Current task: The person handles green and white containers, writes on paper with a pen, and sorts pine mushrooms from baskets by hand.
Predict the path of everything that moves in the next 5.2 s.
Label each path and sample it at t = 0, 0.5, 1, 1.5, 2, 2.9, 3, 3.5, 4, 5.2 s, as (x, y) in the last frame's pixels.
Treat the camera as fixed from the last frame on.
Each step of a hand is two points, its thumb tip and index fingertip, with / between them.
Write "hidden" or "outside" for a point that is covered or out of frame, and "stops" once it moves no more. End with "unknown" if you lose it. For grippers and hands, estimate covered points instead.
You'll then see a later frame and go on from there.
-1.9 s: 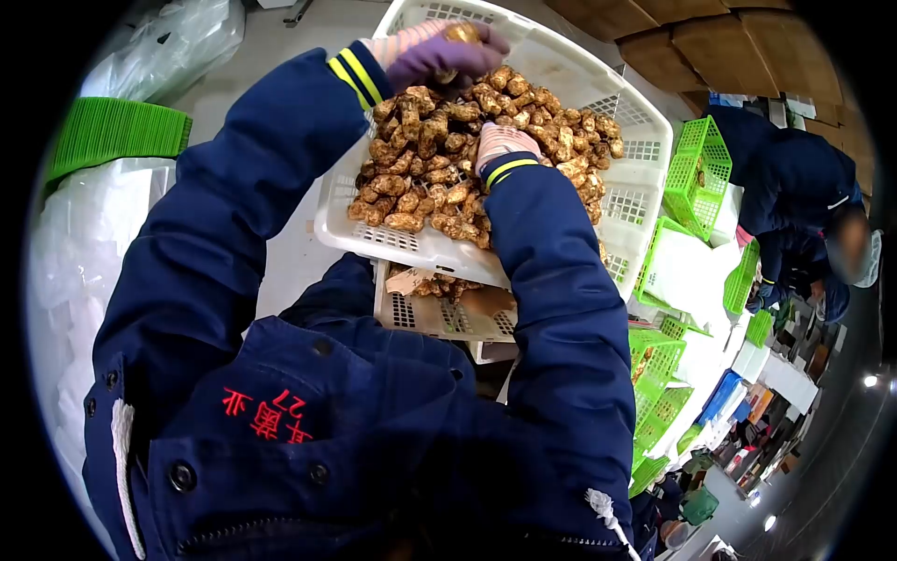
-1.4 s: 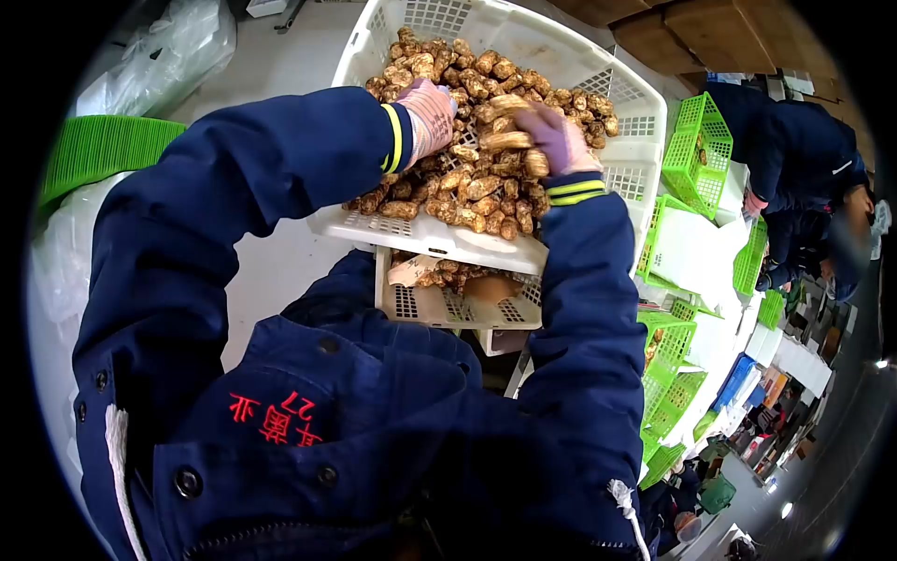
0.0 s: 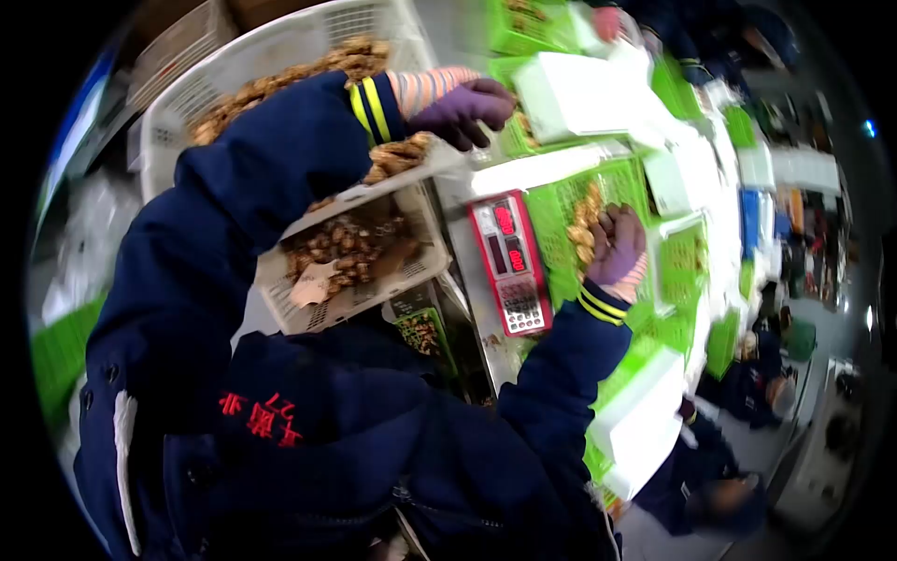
handful of pine mushrooms: hidden hidden (273, 56) (251, 58) (229, 61) (243, 106) (232, 105) (165, 99) (196, 138) hidden
handful of pine mushrooms: hidden hidden (366, 55) hidden hidden (320, 48) (317, 57) (321, 74) (325, 87) (317, 89)
left hand: (510, 113)/(510, 110) (236, 104)/(241, 92) (276, 69)/(286, 52) (297, 102)/(296, 99) (235, 64)/(244, 61) (235, 125)/(234, 120) (236, 136)/(236, 133) (155, 97)/(187, 66) (203, 161)/(202, 157) (223, 114)/(223, 104)
right hand: (622, 218)/(620, 209) (317, 94)/(323, 75) (356, 58)/(360, 47) (375, 99)/(383, 90) (319, 116)/(328, 103) (327, 42)/(320, 31) (312, 50)/(308, 45) (261, 162)/(256, 151) (312, 102)/(327, 83) (308, 87)/(314, 67)

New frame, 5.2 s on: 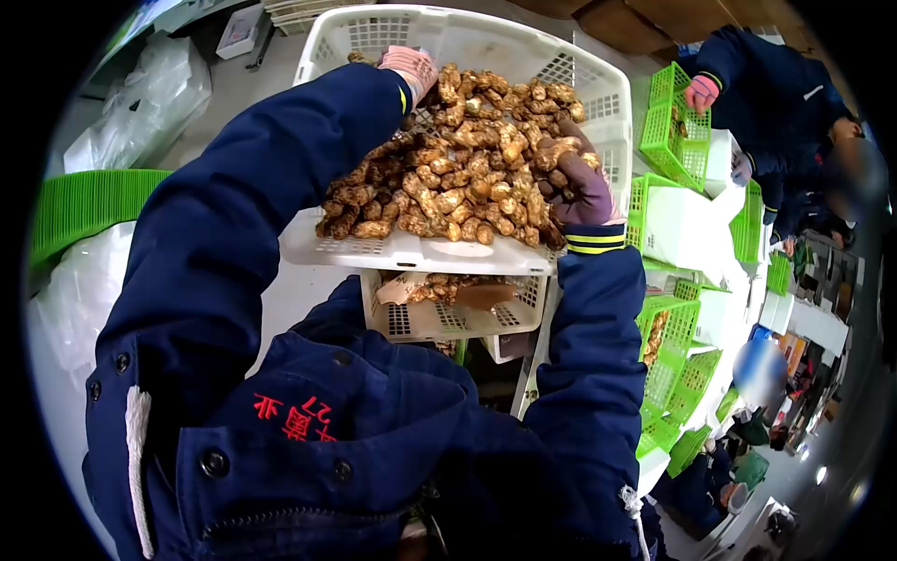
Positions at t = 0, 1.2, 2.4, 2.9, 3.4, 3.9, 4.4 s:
large white crate of mushrooms: (462, 147) (462, 147) (462, 147) (462, 147) (460, 149) (473, 184) (472, 186)
handful of pine mushrooms: (563, 157) (675, 394) hidden hidden hidden hidden hidden
left hand: (404, 78)/(408, 66) (677, 362)/(689, 339) (531, 388)/(543, 384) (523, 327)/(558, 314) (308, 158)/(306, 140) (315, 204)/(313, 180) (340, 145)/(318, 104)
right hand: (566, 157)/(562, 127) (674, 381)/(683, 380) (470, 420)/(467, 416) (534, 376)/(524, 373) (605, 217)/(622, 212) (626, 278)/(635, 270) (590, 239)/(603, 217)

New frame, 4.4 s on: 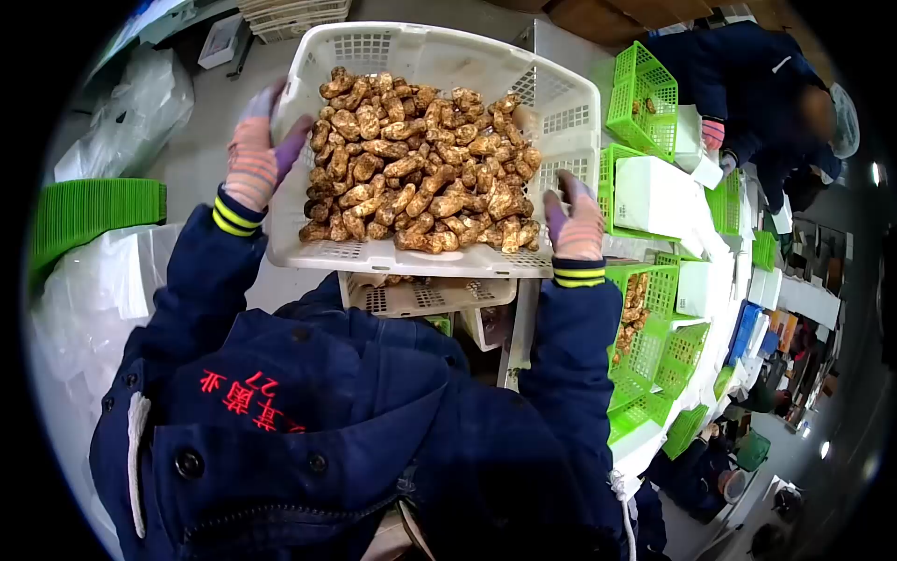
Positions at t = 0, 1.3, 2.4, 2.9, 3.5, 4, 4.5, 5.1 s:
handful of pine mushrooms: hidden hidden (449, 105) (436, 106) (450, 100) (462, 95) (659, 238) hidden
handful of pine mushrooms: hidden hidden (519, 103) (530, 124) (554, 111) (602, 194) (638, 278) hidden
left hand: (308, 120)/(290, 87) (453, 93)/(454, 90) (432, 108)/(430, 106) (430, 121)/(438, 116) (425, 93)/(433, 92) (466, 109)/(466, 91) (651, 255)/(662, 243) (639, 198)/(642, 196)
right hand: (549, 196)/(560, 175) (445, 139)/(449, 125) (538, 107)/(531, 84) (519, 126)/(539, 115) (538, 121)/(547, 99) (496, 156)/(493, 138) (634, 283)/(647, 267) (694, 338)/(692, 329)

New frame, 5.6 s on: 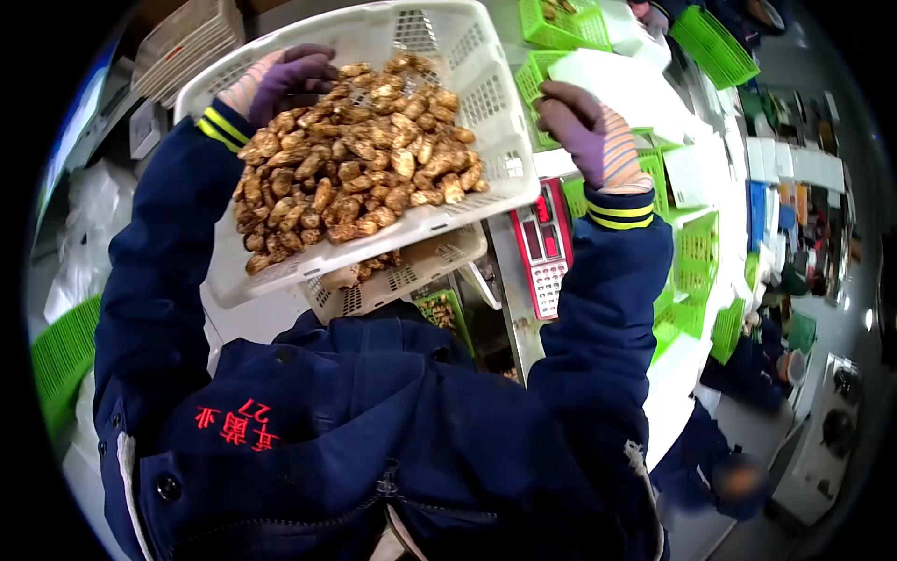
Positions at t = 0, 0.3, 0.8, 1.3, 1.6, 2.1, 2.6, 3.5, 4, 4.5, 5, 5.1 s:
handful of pine mushrooms: hidden hidden (447, 48) (445, 79) (457, 70) (461, 67) (464, 64) (440, 84) (522, 141) (673, 311) (666, 318) (665, 314)
handful of pine mushrooms: hidden hidden hidden (339, 41) (338, 39) (337, 37) (335, 34) (341, 55) (454, 99) (637, 180) (618, 183) (614, 183)
left hand: (322, 60)/(334, 55) (360, 90)/(362, 83) (404, 108)/(414, 101) (358, 49)/(367, 41) (379, 100)/(400, 93) (383, 117)/(397, 114) (338, 27)/(357, 17) (360, 63)/(362, 53) (474, 114)/(479, 94) (656, 200)/(652, 189) (639, 189)/(635, 181) (636, 187)/(632, 179)
right hand: (548, 109)/(543, 93) (450, 95)/(444, 84) (446, 56)/(466, 43) (439, 83)/(444, 76) (458, 42)/(450, 42) (426, 91)/(429, 81) (460, 43)/(450, 46) (434, 104)/(440, 98) (493, 148)/(499, 137) (666, 287)/(663, 287) stops

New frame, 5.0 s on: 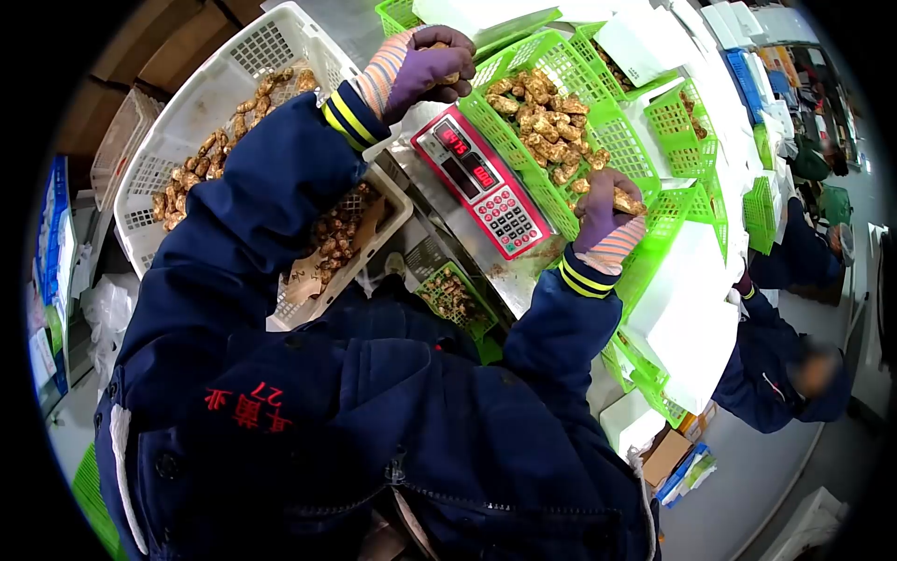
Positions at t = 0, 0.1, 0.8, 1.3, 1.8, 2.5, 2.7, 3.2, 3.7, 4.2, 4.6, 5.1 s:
handful of pine mushrooms: (446, 65) (441, 68) (429, 84) (437, 91) (453, 104) hidden hidden hidden hidden hidden (391, 148) (416, 149)
pine mushroom: hidden hidden hidden hidden hidden hidden hidden hidden hidden (580, 150) (601, 127) hidden
left hand: (470, 55)/(473, 52) (466, 56)/(468, 52) (442, 65)/(446, 61) (453, 77)/(459, 72) (469, 82)/(479, 74) (474, 38)/(476, 38) (430, 43)/(433, 44) (438, 110)/(450, 105) (458, 157)/(461, 160) (443, 153)/(443, 157) (416, 111)/(430, 106) (410, 124)/(439, 103)
right hand: (601, 172)/(601, 175) (599, 167)/(600, 170) (617, 181)/(626, 174) (629, 152)/(639, 148) (623, 144)/(626, 138) (641, 148)/(642, 141) (633, 139)/(634, 132) (608, 128)/(612, 120) (628, 114)/(632, 109) (579, 162)/(598, 157) (596, 146)/(615, 142) (519, 170)/(549, 146)

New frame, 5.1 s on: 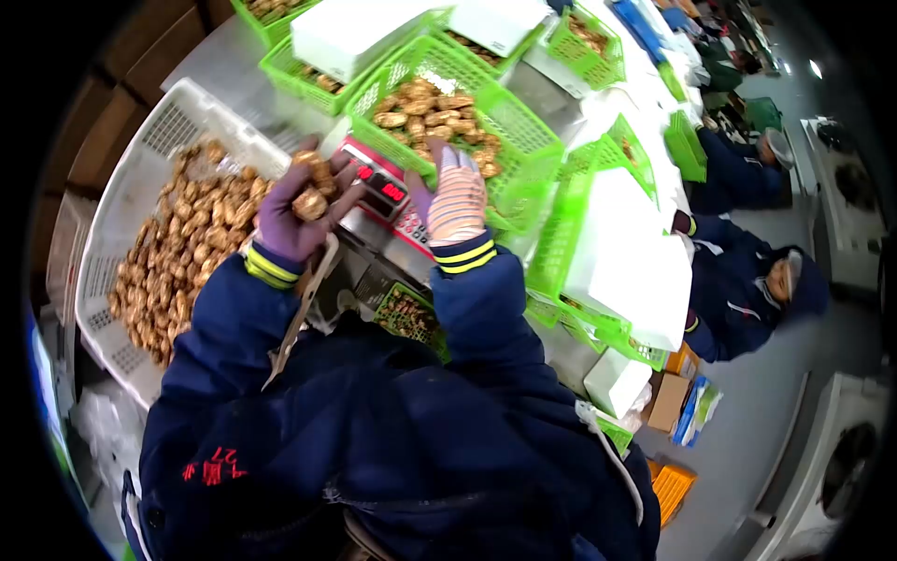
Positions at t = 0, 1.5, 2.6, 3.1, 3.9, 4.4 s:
green basket of mushrooms: (448, 133) (608, 459) stops
stacked green baskets with white foam boxes: (610, 241) (610, 241) (620, 231) (642, 99) (583, 68) (583, 68)
green basket of mushrooms: (589, 45) (589, 45) (589, 45) (589, 45) (589, 45) (662, 142)
handful of pine mushrooms: (313, 188) (476, 357) (450, 237) (426, 208) (406, 207) (407, 206)
left hand: (300, 167)/(323, 140) (493, 340)/(492, 348) (461, 214)/(462, 221) (436, 179)/(438, 189) (413, 180)/(416, 186) (413, 178)/(416, 184)
right hand: (413, 177)/(435, 145) (584, 483)/(593, 483) (514, 308)/(527, 294) (564, 166)/(581, 160) (564, 129)/(554, 138) (631, 158)/(616, 156)

